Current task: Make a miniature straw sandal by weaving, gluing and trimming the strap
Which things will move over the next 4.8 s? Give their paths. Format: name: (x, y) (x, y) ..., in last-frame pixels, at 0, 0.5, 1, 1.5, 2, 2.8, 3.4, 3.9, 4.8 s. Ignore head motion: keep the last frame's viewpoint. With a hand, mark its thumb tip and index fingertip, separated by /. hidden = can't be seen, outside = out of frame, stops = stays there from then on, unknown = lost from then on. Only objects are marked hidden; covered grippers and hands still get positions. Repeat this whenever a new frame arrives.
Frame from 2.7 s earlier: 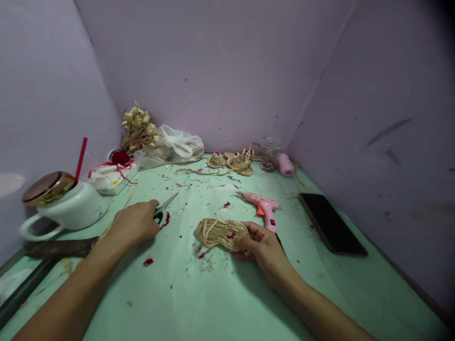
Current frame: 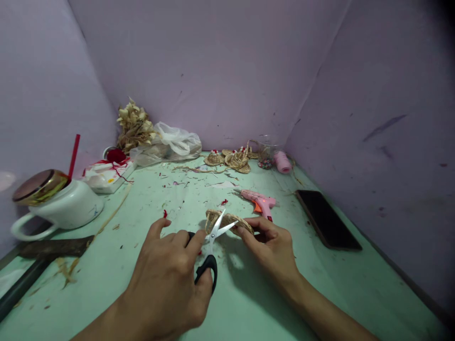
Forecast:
black-handled scissors: (209, 242) (209, 243) (208, 242) (208, 241) (212, 246) (223, 240) (218, 239) (208, 243) (190, 218)
miniature woven straw sandal: (228, 224) (228, 224) (228, 224) (228, 223) (223, 225) (226, 225) (223, 227) (220, 228) (225, 224)
left hand: (207, 266)/(212, 235) (206, 267)/(210, 236) (206, 265)/(210, 233) (204, 263)/(207, 234) (209, 263)/(212, 239) (223, 260)/(220, 230) (215, 255)/(214, 235) (201, 245)/(199, 239) (189, 235)/(185, 220)
right hand: (240, 228)/(236, 226) (239, 227)/(235, 225) (239, 227)/(236, 225) (240, 230)/(235, 225) (240, 242)/(228, 234) (240, 235)/(235, 234) (235, 227)/(234, 228) (236, 238)/(230, 237) (238, 220)/(242, 221)

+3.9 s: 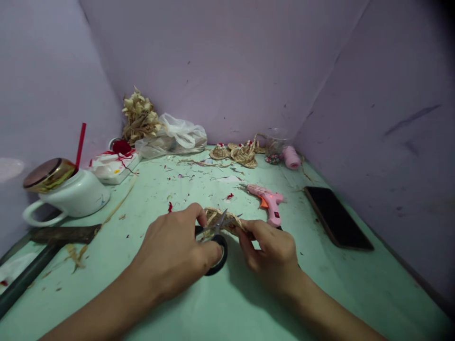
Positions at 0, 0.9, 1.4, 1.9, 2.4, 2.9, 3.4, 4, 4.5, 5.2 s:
black-handled scissors: (214, 236) (196, 210) (198, 207) (216, 231) (215, 233) (216, 239) (225, 236) (205, 209) (194, 197) (221, 244)
miniature woven straw sandal: (225, 222) (230, 218) (231, 213) (230, 219) (228, 220) (224, 223) (225, 222) (233, 210) (231, 207) (226, 213)
left hand: (207, 237)/(205, 231) (195, 227)/(191, 212) (196, 224)/(193, 209) (207, 246)/(213, 232) (208, 248)/(216, 234) (209, 255)/(210, 247) (221, 254)/(222, 241) (199, 229)/(201, 210) (188, 214)/(187, 199) (225, 250)/(220, 244)
right hand: (242, 232)/(236, 230) (245, 214)/(248, 215) (244, 214)/(249, 214) (241, 218)/(243, 217) (241, 219)/(240, 218) (240, 234)/(235, 229) (240, 231)/(236, 229) (246, 215)/(252, 215) (246, 214)/(253, 214) (241, 219)/(244, 216)

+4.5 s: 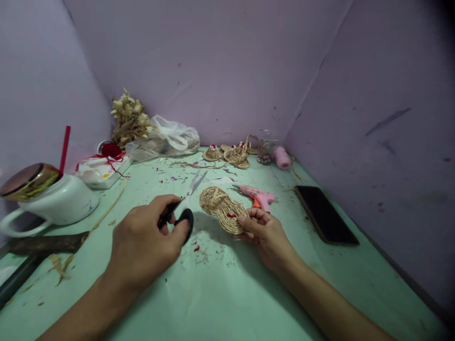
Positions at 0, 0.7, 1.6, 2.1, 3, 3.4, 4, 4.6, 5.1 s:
black-handled scissors: (185, 201) (212, 247) (210, 242) (209, 243) (207, 240) (200, 214) (208, 235) (201, 218) (212, 246)
miniature woven straw sandal: (223, 209) (219, 215) (221, 212) (229, 203) (239, 196) (233, 205) (223, 250) (235, 235) (242, 226)
left hand: (179, 218)/(178, 203) (216, 253)/(212, 248) (215, 251)/(211, 244) (214, 250)/(209, 244) (210, 247)/(206, 241) (215, 232)/(200, 208) (201, 247)/(212, 214) (200, 235)/(207, 214) (200, 263)/(212, 254)
right hand: (238, 216)/(245, 215) (232, 221)/(236, 218) (236, 218)/(241, 215) (243, 212)/(248, 209) (249, 206)/(252, 204) (235, 225)/(231, 214) (247, 215)/(242, 213) (235, 229)/(234, 226) (242, 221)/(240, 218)

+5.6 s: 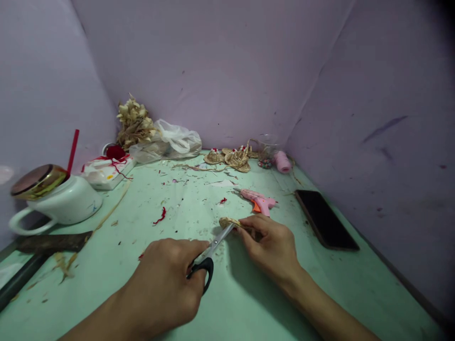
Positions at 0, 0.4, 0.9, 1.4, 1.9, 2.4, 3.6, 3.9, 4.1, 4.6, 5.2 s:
black-handled scissors: (210, 251) (210, 255) (206, 243) (205, 237) (207, 240) (207, 242) (214, 242) (215, 239) (209, 234) (217, 229) (211, 232)
miniature woven straw sandal: (238, 228) (235, 228) (237, 226) (240, 228) (238, 227) (238, 228) (232, 232) (232, 232) (229, 235) (240, 230) (235, 229)
left hand: (198, 267)/(209, 268) (200, 272)/(212, 257) (203, 249)/(210, 248) (199, 252)/(203, 230) (202, 258)/(206, 239) (202, 261)/(205, 240) (214, 254)/(203, 245) (215, 251)/(206, 243) (206, 247)/(203, 236) (212, 237)/(209, 224) (209, 238)/(210, 233)
right hand: (241, 227)/(238, 223) (240, 230)/(236, 231) (242, 226)/(240, 228) (242, 227)/(242, 224) (240, 229)/(239, 226) (241, 229)/(240, 226) (237, 234)/(234, 238) (237, 233)/(235, 237) (236, 235)/(232, 240) (238, 227)/(238, 225) (240, 227)/(238, 223)

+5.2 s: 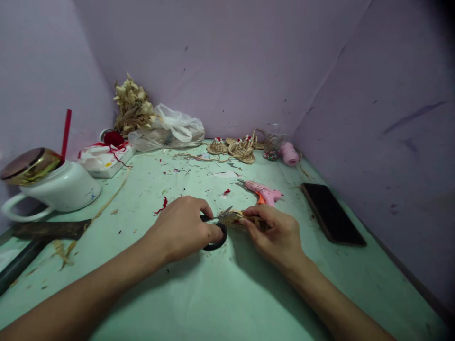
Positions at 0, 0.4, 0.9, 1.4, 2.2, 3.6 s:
black-handled scissors: (215, 224) (205, 216) (213, 221) (204, 222) hidden (203, 231)
left hand: (213, 230)/(213, 224) (209, 217)/(207, 224) (208, 228)/(208, 219) (200, 231)/(201, 222) unknown
right hand: (245, 219)/(243, 215) (243, 220)/(240, 218) (244, 217)/(243, 213) (244, 218)/(240, 216) (241, 217)/(240, 215) (237, 224)/(235, 231)

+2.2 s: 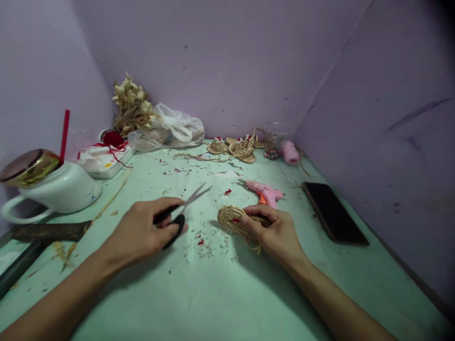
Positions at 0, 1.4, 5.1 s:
black-handled scissors: hidden (204, 232) (149, 207)
miniature woven straw sandal: (240, 224) (234, 225) (206, 212)
right hand: (242, 217)/(242, 215) (239, 225)/(237, 232) (226, 248)/(234, 257)

